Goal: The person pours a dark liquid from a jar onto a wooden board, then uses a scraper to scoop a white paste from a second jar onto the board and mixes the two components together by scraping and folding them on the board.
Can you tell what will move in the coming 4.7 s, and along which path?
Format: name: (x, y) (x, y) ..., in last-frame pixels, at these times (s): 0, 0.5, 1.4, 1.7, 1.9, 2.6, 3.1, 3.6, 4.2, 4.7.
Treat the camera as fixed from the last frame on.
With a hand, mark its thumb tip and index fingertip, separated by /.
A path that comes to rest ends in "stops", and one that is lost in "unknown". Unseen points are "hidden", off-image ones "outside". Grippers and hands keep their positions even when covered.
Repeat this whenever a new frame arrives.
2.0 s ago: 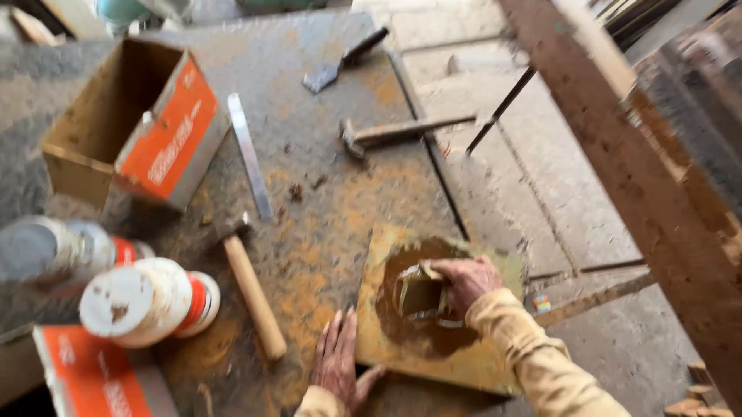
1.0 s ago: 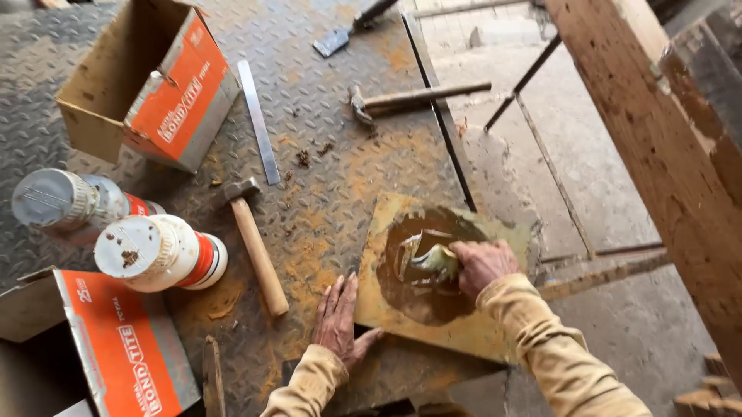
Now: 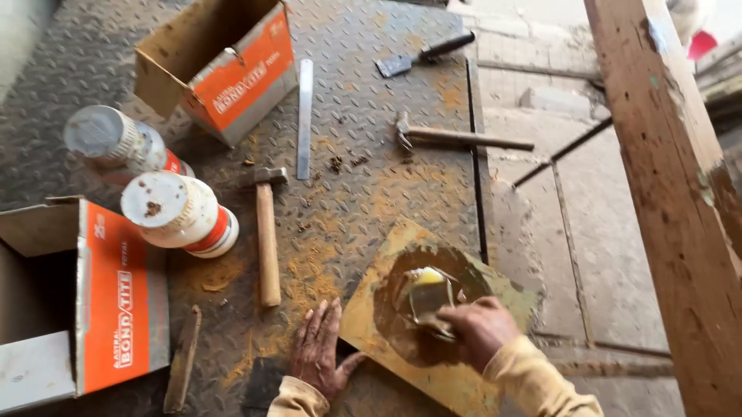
small flat metal scraper: (436, 326) (419, 320) (427, 324) (424, 300) (420, 336) (423, 292) (455, 315) (388, 300) (423, 328) (407, 327)
right hand: (452, 333)/(437, 312) (443, 343)/(419, 309) (445, 341)/(423, 320) (440, 325)/(428, 308) (436, 342)/(422, 322) (434, 291)/(429, 279) (459, 329)/(444, 312) (424, 341)/(394, 294) (446, 355)/(428, 321) (426, 352)/(415, 341)

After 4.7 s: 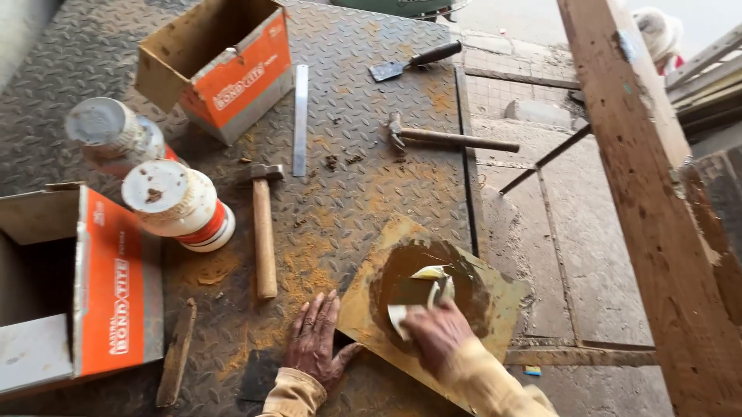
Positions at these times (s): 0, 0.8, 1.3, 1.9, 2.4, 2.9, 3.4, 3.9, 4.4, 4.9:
small flat metal scraper: (401, 319) (442, 274) (411, 298) (452, 276) (445, 317) (432, 301) (411, 283) (402, 352) (455, 287) (434, 283)
right hand: (420, 342)/(409, 332) (460, 302)/(450, 277) (422, 304)/(415, 290) (475, 289)/(461, 269) (442, 313)/(444, 322) (447, 312)/(439, 302) (432, 284)/(410, 271) (434, 346)/(418, 356) (464, 306)/(448, 298) (458, 339)/(444, 281)

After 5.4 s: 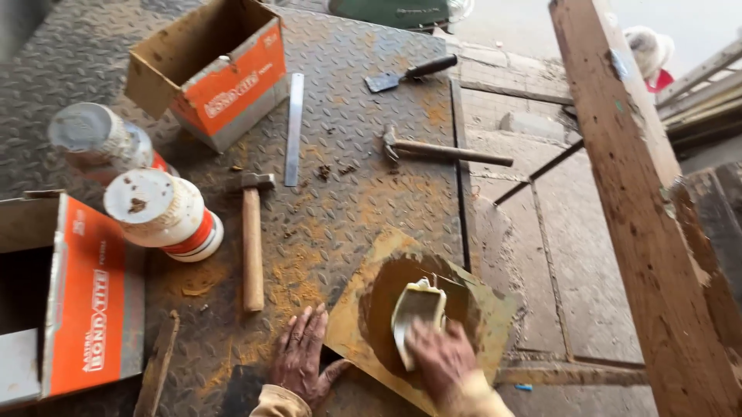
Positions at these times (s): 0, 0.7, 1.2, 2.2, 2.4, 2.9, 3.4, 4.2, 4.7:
small flat metal scraper: (406, 342) (419, 307) (432, 288) (422, 315) (436, 373) (454, 277) (424, 349) (424, 308) (414, 299)
right hand: (426, 397)/(406, 373) (417, 326)/(409, 313) (462, 311)/(435, 276) (435, 323)/(429, 303) (458, 393)/(444, 370) (462, 279)/(455, 272) (439, 361)/(424, 349) (433, 331)/(414, 314) (444, 340)/(427, 297)

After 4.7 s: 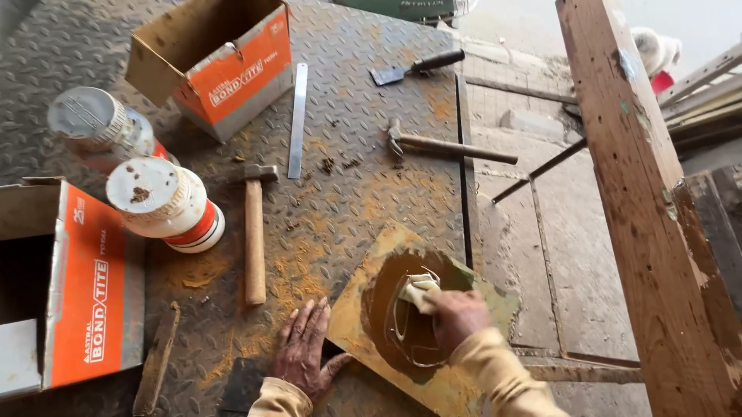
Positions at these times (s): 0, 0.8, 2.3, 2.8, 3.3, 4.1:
small flat metal scraper: (419, 295) (428, 296) (415, 278) (436, 327) (421, 342) (414, 291)
right hand: (448, 337)/(432, 294) (437, 326)/(421, 317) (436, 278)/(415, 271) (434, 332)/(436, 339) (436, 364)/(426, 335) (441, 319)/(420, 289)

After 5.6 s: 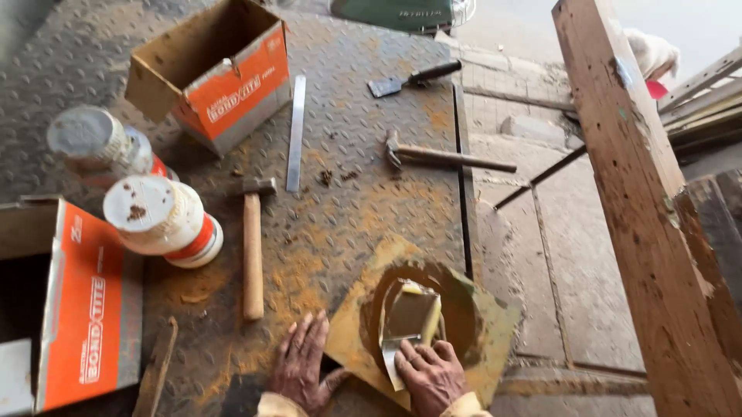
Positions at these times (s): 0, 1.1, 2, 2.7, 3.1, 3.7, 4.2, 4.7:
small flat metal scraper: (398, 357) (404, 313) (428, 272) (412, 401) (447, 336) (425, 326) (404, 335) (406, 357)
right hand: (415, 354)/(404, 343) (412, 325)/(413, 317) (438, 280)/(430, 277) (420, 409)/(404, 402) (469, 340)/(451, 331) (448, 344)/(426, 320) (446, 367)/(411, 331) (425, 367)/(407, 353)

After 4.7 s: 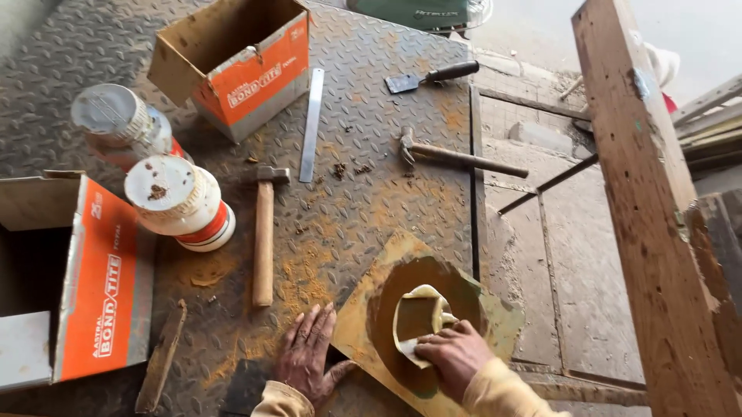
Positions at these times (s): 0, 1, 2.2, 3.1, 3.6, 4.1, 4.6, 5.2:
small flat metal scraper: (415, 350) (440, 306) (427, 331) (412, 349) (427, 369) (419, 350) (426, 303) (396, 307)
right hand: (433, 360)/(416, 346) (457, 335)/(440, 315) (430, 333)/(429, 331) (430, 362)/(413, 343) (444, 385)/(422, 363) (440, 360)/(416, 344) (448, 327)/(421, 314) (430, 341)/(404, 307)

